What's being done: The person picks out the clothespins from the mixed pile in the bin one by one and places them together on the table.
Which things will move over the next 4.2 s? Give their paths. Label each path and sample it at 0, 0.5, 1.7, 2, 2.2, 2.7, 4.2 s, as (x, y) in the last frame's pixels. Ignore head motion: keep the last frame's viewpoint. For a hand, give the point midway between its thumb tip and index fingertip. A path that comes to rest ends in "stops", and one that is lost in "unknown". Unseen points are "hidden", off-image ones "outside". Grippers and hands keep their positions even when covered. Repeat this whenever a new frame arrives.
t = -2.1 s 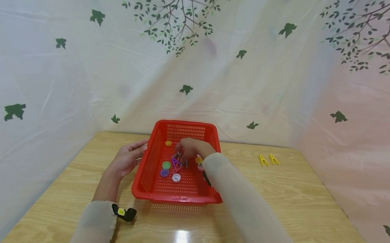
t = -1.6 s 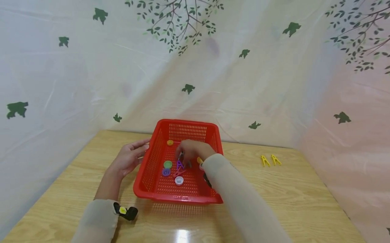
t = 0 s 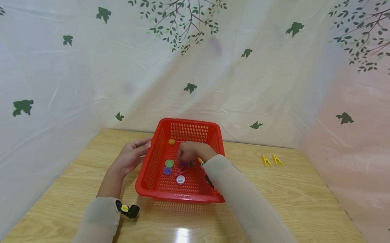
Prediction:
red clothespin: (180, 172) (180, 172) hidden hidden (176, 171) (173, 165) (174, 140)
right hand: (179, 164) (178, 158) (179, 174) (178, 174) (177, 172) (174, 167) (175, 142)

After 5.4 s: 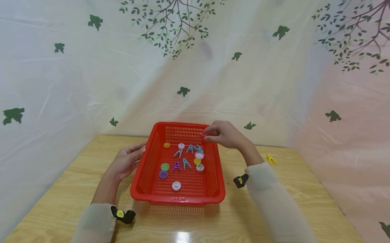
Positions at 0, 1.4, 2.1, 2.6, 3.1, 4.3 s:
red clothespin: (204, 134) (243, 151) (246, 158) (246, 159) (247, 158) (250, 160)
right hand: (205, 137) (244, 152) (247, 160) (248, 163) (248, 163) (250, 152)

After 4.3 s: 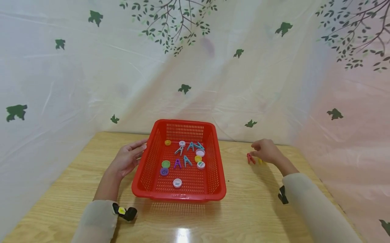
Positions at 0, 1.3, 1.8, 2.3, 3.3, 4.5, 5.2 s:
right hand: (251, 150) (207, 143) (194, 153) (187, 160) (185, 167) stops

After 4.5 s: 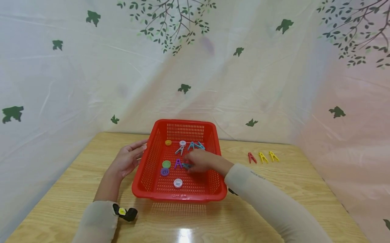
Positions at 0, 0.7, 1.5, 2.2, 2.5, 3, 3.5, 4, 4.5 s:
light blue clothespin: (186, 166) (185, 167) (182, 162) (185, 151) (190, 147) (200, 143) (216, 142) (232, 144) (238, 150)
right hand: (186, 169) (185, 169) (183, 164) (186, 154) (191, 149) (201, 145) (216, 145) (231, 146) (238, 151)

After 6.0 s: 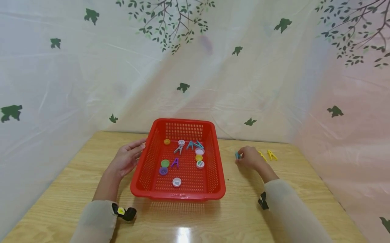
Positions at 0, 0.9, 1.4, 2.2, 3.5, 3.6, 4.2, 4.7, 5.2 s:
purple clothespin: (175, 163) (175, 163) (175, 163) (175, 163) (175, 163) (176, 163) (181, 166) (184, 168) (186, 168)
right hand: (237, 159) (234, 148) (217, 141) (189, 155) (180, 175) (181, 175) stops

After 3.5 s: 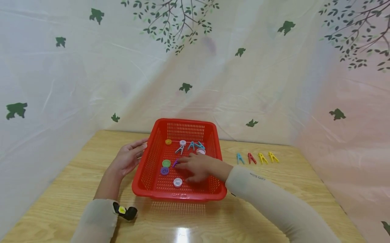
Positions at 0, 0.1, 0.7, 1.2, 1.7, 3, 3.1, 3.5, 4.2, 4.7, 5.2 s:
purple clothespin: (176, 163) (178, 163) (183, 166) (186, 168) (188, 168) (181, 166) (181, 164) (180, 160) (185, 149) (199, 143) (215, 144)
right hand: (181, 175) (182, 175) (182, 170) (183, 172) (184, 173) (182, 167) (181, 166) (181, 161) (186, 151) (201, 146) (216, 147)

